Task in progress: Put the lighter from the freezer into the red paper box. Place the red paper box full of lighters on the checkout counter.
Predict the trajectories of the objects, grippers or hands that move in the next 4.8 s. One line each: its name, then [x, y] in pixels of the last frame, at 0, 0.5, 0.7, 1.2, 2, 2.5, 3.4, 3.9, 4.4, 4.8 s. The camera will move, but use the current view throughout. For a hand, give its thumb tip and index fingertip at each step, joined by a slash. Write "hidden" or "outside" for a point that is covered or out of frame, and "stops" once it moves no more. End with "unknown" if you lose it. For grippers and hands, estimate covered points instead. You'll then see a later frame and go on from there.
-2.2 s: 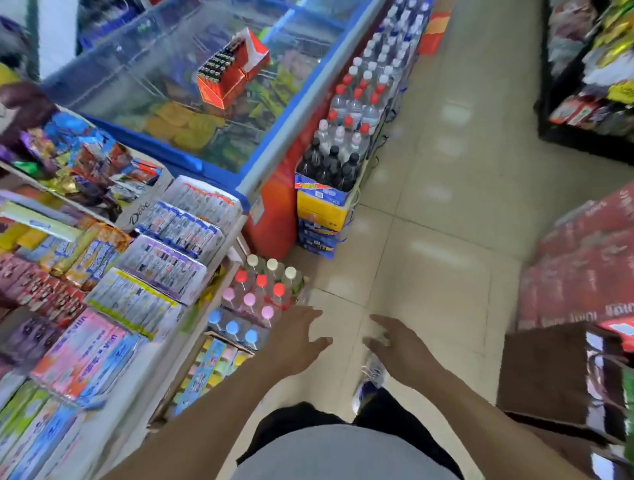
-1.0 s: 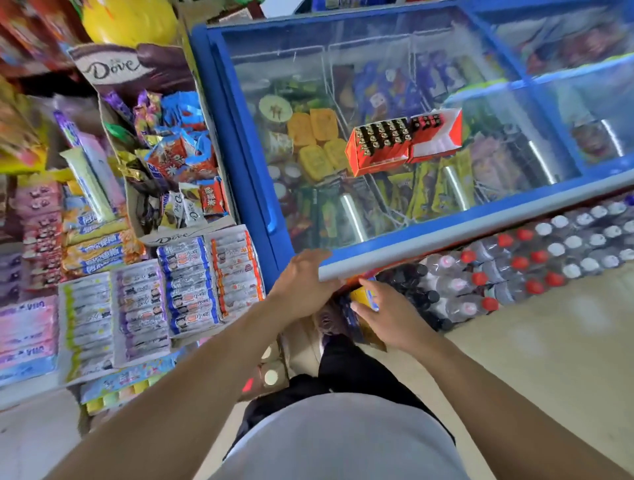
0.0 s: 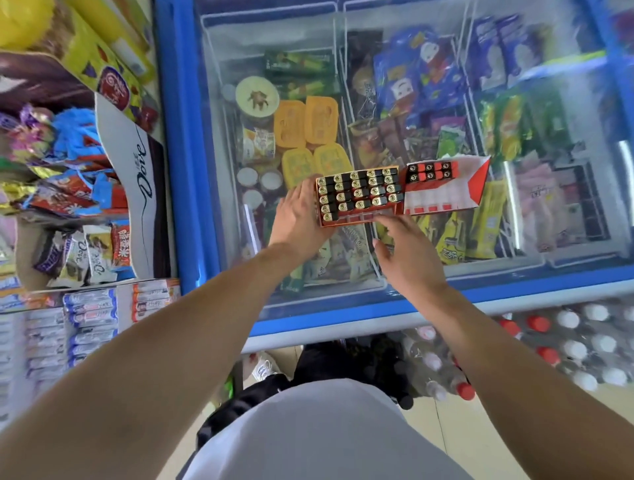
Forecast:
red paper box full of gold-topped lighters: [360, 196] [324, 247] [315, 260] [245, 319] outside outside outside outside outside outside
left hand: [338, 224]/[317, 181] [297, 271]/[284, 237] [287, 284]/[276, 254] [234, 347]/[192, 294] outside outside outside outside outside outside
right hand: [377, 241]/[377, 216] [344, 275]/[360, 226] [335, 285]/[339, 240] [284, 333]/[273, 291] outside outside outside outside outside outside

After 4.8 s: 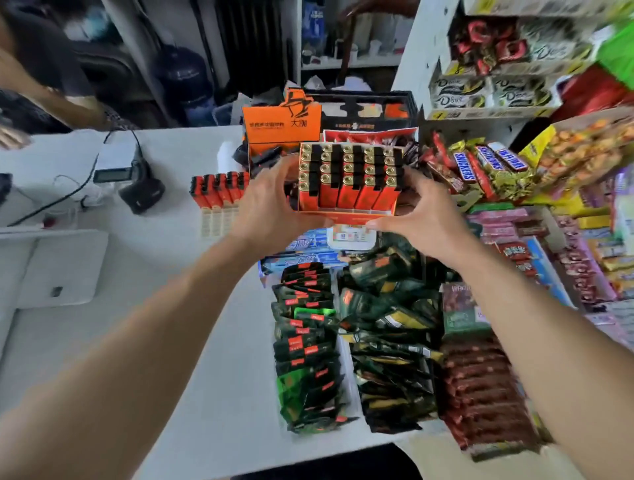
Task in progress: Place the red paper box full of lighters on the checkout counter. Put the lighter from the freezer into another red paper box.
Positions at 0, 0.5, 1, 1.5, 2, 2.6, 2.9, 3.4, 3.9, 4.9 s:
red paper box full of gold-topped lighters: [350, 181] [356, 48] [333, 69] [324, 75] [323, 75] [335, 71] [340, 71] [335, 82] hidden hidden
left hand: [335, 220]/[301, 160] [337, 90]/[316, 43] [315, 103]/[302, 70] [301, 99]/[290, 80] [296, 90]/[292, 64] [322, 92]/[311, 51] [340, 97]/[319, 51] [482, 153]/[476, 101] outside outside
right hand: [365, 224]/[384, 171] [360, 101]/[373, 69] [346, 109]/[351, 77] [340, 116]/[346, 83] [335, 117]/[349, 83] [346, 113]/[360, 70] [346, 110]/[347, 95] [505, 167]/[526, 147] outside outside

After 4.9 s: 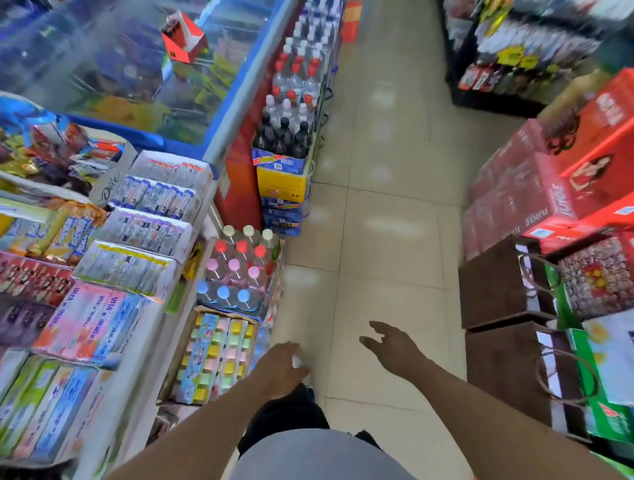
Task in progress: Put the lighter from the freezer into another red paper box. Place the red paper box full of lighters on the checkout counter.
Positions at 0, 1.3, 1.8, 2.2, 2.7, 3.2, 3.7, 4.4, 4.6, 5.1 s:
red paper box with a few black-topped lighters: [183, 38] [183, 38] [183, 38] [183, 38] [214, 67] [234, 67] [289, 91] [306, 162] [302, 188] [282, 261]
left hand: [307, 359]/[294, 336] [295, 141]/[290, 151] [264, 100]/[254, 105] [230, 69]/[214, 72] [227, 76]/[193, 70] [242, 77]/[222, 73] [294, 104]/[259, 83] [322, 176]/[284, 165] [319, 201]/[276, 202] [307, 273]/[257, 284]
right hand: [359, 331]/[369, 318] [319, 135]/[319, 134] [233, 69]/[232, 70] [205, 54]/[195, 50] [228, 66]/[225, 59] [252, 72]/[241, 62] [308, 96]/[292, 73] [331, 169]/[303, 150] [329, 193]/[301, 171] [314, 259]/[285, 242]

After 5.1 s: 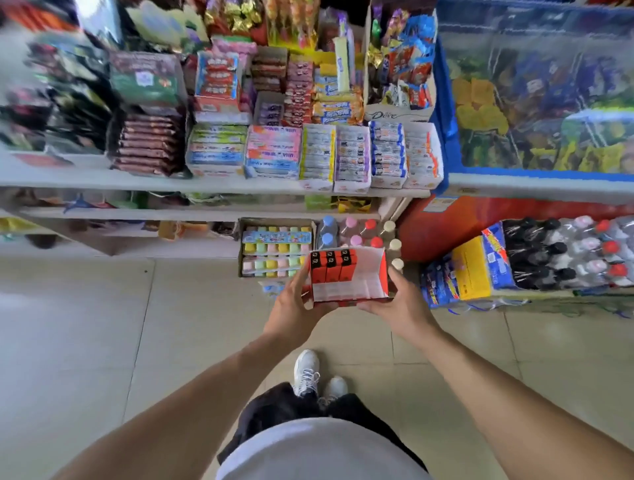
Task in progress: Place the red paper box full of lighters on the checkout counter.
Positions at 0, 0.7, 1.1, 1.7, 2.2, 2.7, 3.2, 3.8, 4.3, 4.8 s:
red paper box with a few black-topped lighters: [349, 275] [92, 251] outside outside outside outside outside outside outside outside
left hand: [338, 303]/[315, 253] [66, 279]/[20, 237] outside outside outside outside outside outside outside outside
right hand: [359, 309]/[369, 272] [99, 275]/[121, 233] [2, 205]/[9, 165] outside outside outside outside outside outside outside

